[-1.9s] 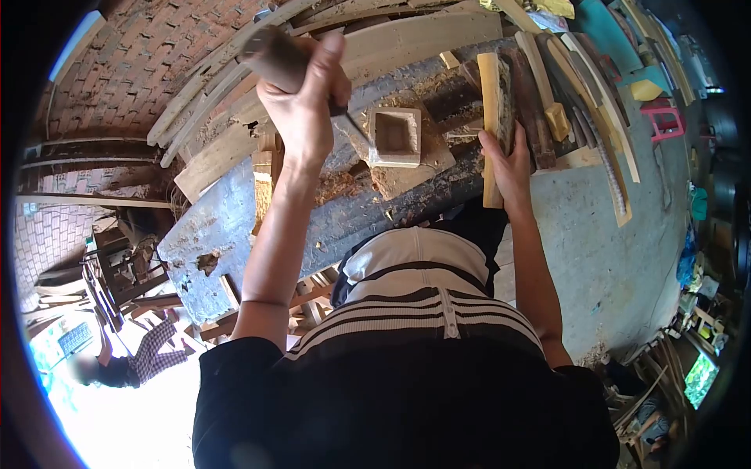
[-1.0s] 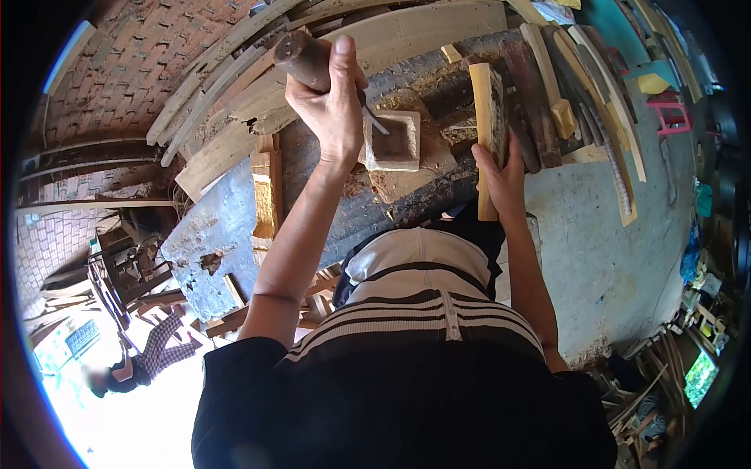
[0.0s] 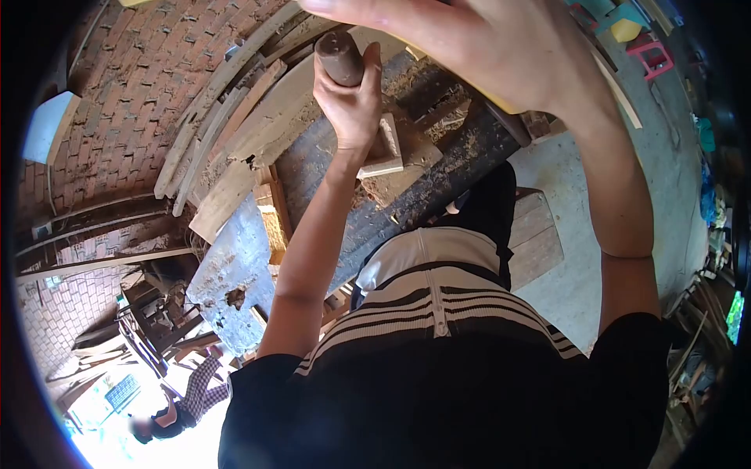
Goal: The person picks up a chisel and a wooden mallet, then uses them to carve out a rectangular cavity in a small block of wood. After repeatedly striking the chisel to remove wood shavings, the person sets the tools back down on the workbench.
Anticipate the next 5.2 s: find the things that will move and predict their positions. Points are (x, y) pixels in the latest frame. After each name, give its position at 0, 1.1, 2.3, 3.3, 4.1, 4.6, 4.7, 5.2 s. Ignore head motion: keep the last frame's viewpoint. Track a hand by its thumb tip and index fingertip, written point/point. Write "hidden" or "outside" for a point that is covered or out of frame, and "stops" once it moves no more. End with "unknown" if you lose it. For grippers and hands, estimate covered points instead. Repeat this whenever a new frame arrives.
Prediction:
chisel with dark wooden handle: (344, 67) (316, 72) (307, 77) (312, 85) (352, 84) (307, 88) (314, 86) (270, 88)
yellowish wooden club mallet: (452, 64) (369, 45) (331, 34) (366, 64) (389, 32) (417, 56) (418, 56) (397, 72)
left hand: (377, 57)/(350, 47) (343, 50)/(339, 59) (332, 55)/(320, 63) (339, 59)/(335, 68) (378, 86)/(352, 72) (336, 65)/(335, 77) (339, 61)/(336, 78) (287, 60)/(291, 72)
right hand: (356, 34)/outside (376, 71)/outside (342, 61)/outside (364, 83)/(373, 14) (341, 94)/outside (399, 76)/outside (404, 78)/(418, 8) (412, 112)/(420, 45)

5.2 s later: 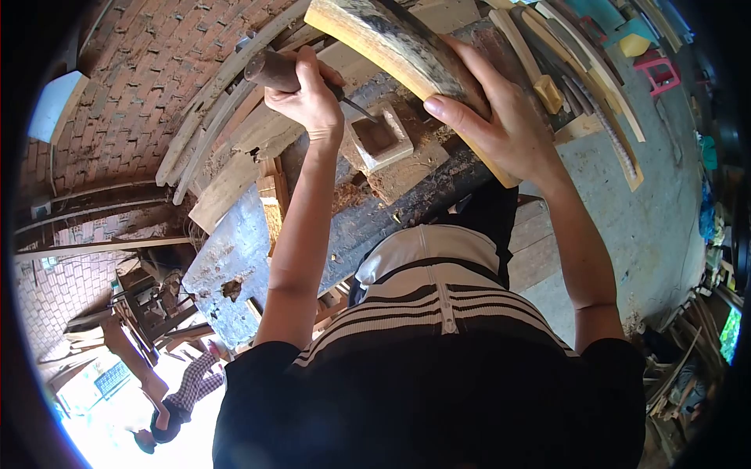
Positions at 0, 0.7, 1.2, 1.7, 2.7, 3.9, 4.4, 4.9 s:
chisel with dark wooden handle: (287, 76) (376, 81) (352, 81) (319, 75) (300, 58) (274, 72) (339, 67) (360, 82)
yellowish wooden club mallet: (417, 68) (424, 29) (377, 52) (414, 57) (416, 42) (380, 62) (413, 43) (352, 56)
left hand: (307, 49)/(310, 62) (408, 79)/(382, 66) (381, 61)/(369, 56) (345, 57)/(343, 63) (332, 37)/(336, 52) (298, 54)/(301, 62) (367, 58)/(358, 58) (395, 64)/(371, 51)
right hand: (429, 107)/(440, 44) (405, 79)/outside (392, 94)/(394, 21) (412, 76)/(422, 18) (395, 50)/outside (378, 88)/(390, 23) (369, 45)/outside (378, 78)/outside

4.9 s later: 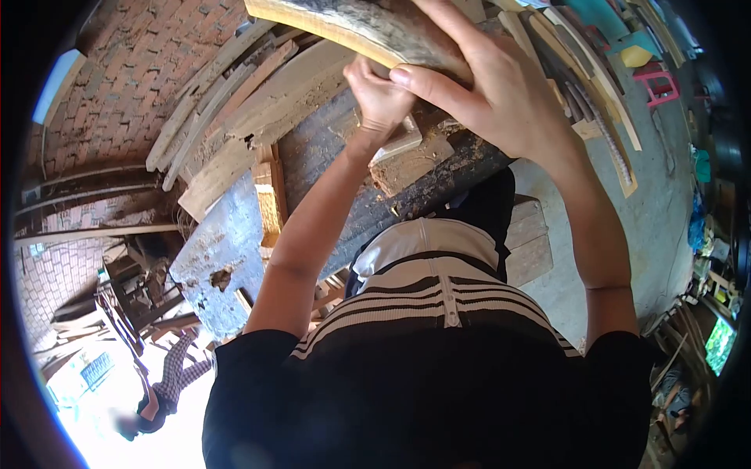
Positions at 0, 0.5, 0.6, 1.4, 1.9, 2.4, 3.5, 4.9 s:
chisel with dark wooden handle: (379, 69) (347, 54) (358, 52) (333, 46) (385, 70) (451, 87) (314, 57) (317, 43)
yellowish wooden club mallet: (393, 38) (457, 55) (474, 46) (468, 48) (517, 49) (464, 51) (472, 66) (442, 36)
left hand: (417, 54)/(393, 39) (377, 43)/(371, 49) (390, 45)/(378, 48) (367, 39)/(369, 46) (416, 67)/(402, 66) (473, 90)/(456, 64) (339, 40)/(302, 37) (349, 27)/(343, 36)
right hand: (424, 64)/outside (446, 67)/(460, 9) (467, 51)/outside (440, 64)/(455, 2) (477, 37)/outside (502, 107)/(502, 22) (477, 120)/(500, 53) (428, 58)/(433, 0)

